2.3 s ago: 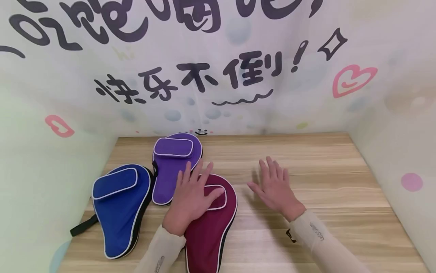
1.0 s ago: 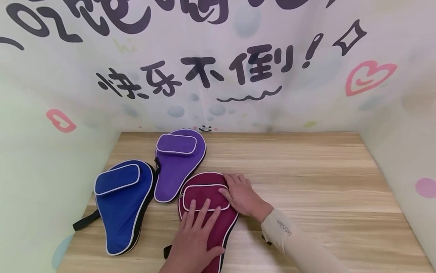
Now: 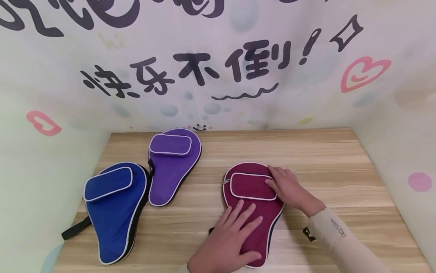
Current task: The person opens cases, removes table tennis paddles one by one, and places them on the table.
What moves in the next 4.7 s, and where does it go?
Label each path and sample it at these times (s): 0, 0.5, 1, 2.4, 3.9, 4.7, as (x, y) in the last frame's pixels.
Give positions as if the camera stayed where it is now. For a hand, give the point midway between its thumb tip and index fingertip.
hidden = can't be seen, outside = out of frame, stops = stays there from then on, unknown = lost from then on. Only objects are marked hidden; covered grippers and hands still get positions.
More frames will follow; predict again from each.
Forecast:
maroon paddle case: (253, 208) (256, 206) (256, 207) (259, 214) stops
left hand: (261, 234) (262, 236) (262, 238) (257, 219) (262, 222) (264, 224)
right hand: (266, 173) (258, 168) (229, 171) (226, 183) (246, 166) (271, 170)

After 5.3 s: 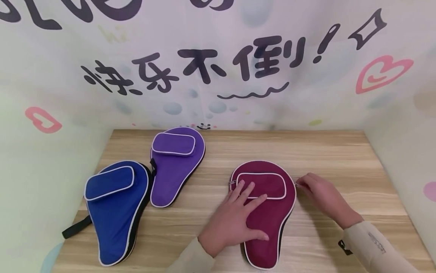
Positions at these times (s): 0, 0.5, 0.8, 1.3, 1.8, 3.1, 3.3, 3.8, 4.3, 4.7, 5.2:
maroon paddle case: (263, 207) (262, 195) (261, 189) (261, 190) (262, 190) (261, 190) (261, 189) (259, 187) (254, 186) (239, 191) (231, 192)
left hand: (267, 215) (265, 200) unknown
right hand: (296, 186) (287, 211) (282, 230) (265, 252) (250, 246) (283, 162) (285, 159) (285, 155) (285, 168) (282, 173) (281, 175)

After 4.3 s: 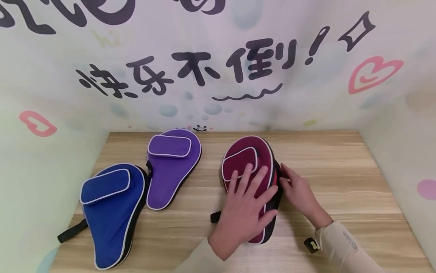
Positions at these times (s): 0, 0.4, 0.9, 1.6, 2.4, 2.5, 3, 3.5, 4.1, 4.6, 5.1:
maroon paddle case: (250, 187) (235, 192) (227, 193) (226, 194) hidden hidden hidden hidden hidden hidden hidden
red table tennis paddle: hidden (253, 178) (253, 178) (257, 177) (257, 176) (258, 176) (264, 173) (270, 168) (349, 154) (347, 159) (347, 161)
left hand: (274, 199) (233, 198) (214, 200) (222, 197) unknown
right hand: (280, 169) (278, 174) (277, 175) (277, 176) (256, 210) (256, 211) (277, 199) (287, 188) (357, 177) (356, 182) (355, 184)

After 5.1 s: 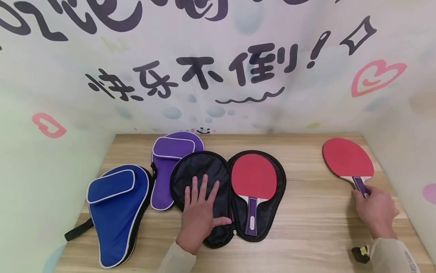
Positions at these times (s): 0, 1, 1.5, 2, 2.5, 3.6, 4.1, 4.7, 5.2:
red table tennis paddle: (350, 164) (339, 166) stops
red table tennis paddle: (254, 184) (255, 181) (256, 181) (257, 180) (262, 175) (355, 156) (352, 159) stops
right hand: (359, 187) (257, 208) (250, 218) (268, 211) (281, 196) (366, 178) (361, 182) (313, 170) (281, 174)

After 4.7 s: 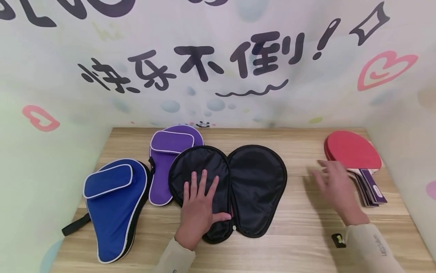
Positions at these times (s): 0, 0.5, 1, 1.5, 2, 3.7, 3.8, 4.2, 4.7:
maroon paddle case: hidden (230, 191) (237, 194) (241, 194) (251, 194) (253, 199) stops
purple paddle case: (168, 157) (168, 157) (168, 157) (168, 157) (168, 157) (168, 157) (168, 157) (176, 162) (174, 161)
right hand: (316, 167) (282, 170) (288, 172) (291, 174) (291, 174) (273, 181) (273, 183) (274, 183) (268, 172)

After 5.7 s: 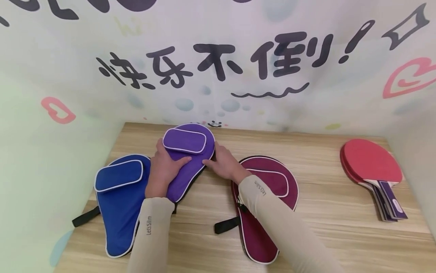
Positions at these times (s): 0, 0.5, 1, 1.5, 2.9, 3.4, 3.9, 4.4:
purple paddle case: (185, 159) (192, 162) (204, 164) (228, 165) (282, 217) (279, 216) stops
left hand: (174, 147) (181, 151) (191, 153) (210, 156) (265, 215) (286, 233) (289, 227) (285, 221)
right hand: (205, 151) (211, 153) (224, 151) (252, 151) (308, 206) (308, 195) (265, 157) (245, 168)

